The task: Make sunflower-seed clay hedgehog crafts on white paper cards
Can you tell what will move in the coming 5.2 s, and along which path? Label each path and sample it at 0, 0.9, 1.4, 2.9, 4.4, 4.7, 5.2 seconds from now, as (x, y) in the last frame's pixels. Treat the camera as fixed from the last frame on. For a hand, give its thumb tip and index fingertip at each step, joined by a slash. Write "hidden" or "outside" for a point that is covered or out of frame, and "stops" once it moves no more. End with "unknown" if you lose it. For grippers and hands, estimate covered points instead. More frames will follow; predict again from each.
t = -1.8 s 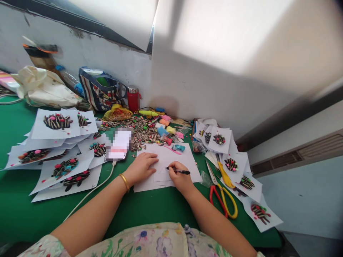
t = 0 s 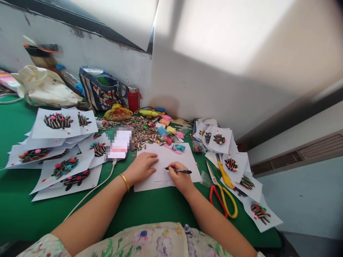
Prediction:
right hand: (171, 168)/(168, 169) (170, 166)/(167, 165) (177, 165)/(175, 165) (173, 173)/(170, 175) (169, 171)/(166, 171) stops

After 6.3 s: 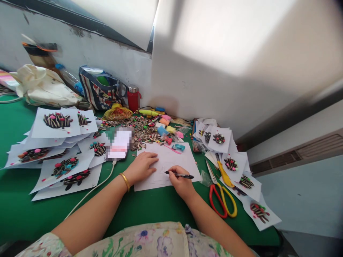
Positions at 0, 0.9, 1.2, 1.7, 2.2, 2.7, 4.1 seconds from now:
black pen: (180, 175) (177, 175) (180, 174) (187, 174) (191, 170) (189, 173) (184, 175)
right hand: (171, 172)/(168, 173) (168, 173)/(165, 173) (172, 171)/(169, 172) (178, 171)/(176, 172) (183, 167)/(180, 169) (180, 170)/(177, 172) (176, 173)/(173, 175)

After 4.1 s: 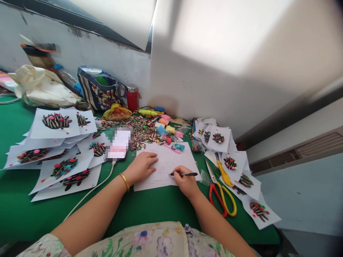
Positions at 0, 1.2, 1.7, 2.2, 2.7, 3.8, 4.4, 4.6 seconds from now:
black pen: (184, 174) (185, 173) (186, 172) (188, 172) (188, 172) (189, 171) stops
right hand: (176, 173)/(173, 175) (176, 172)/(174, 174) (178, 171)/(175, 172) (180, 170)/(178, 172) (180, 171)/(178, 173) (181, 170)/(178, 172) (181, 170)/(179, 172) (182, 166)/(179, 166)

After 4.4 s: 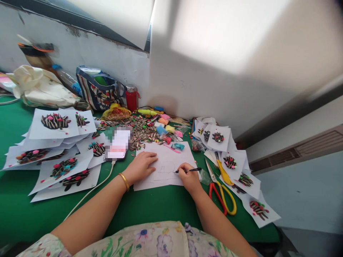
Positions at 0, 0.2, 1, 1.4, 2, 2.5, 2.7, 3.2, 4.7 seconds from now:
black pen: (189, 171) (190, 169) (178, 168) stops
right hand: (181, 169)/(179, 172) (181, 165)/(179, 165) (170, 166)/(167, 166) (171, 166)/(168, 166) stops

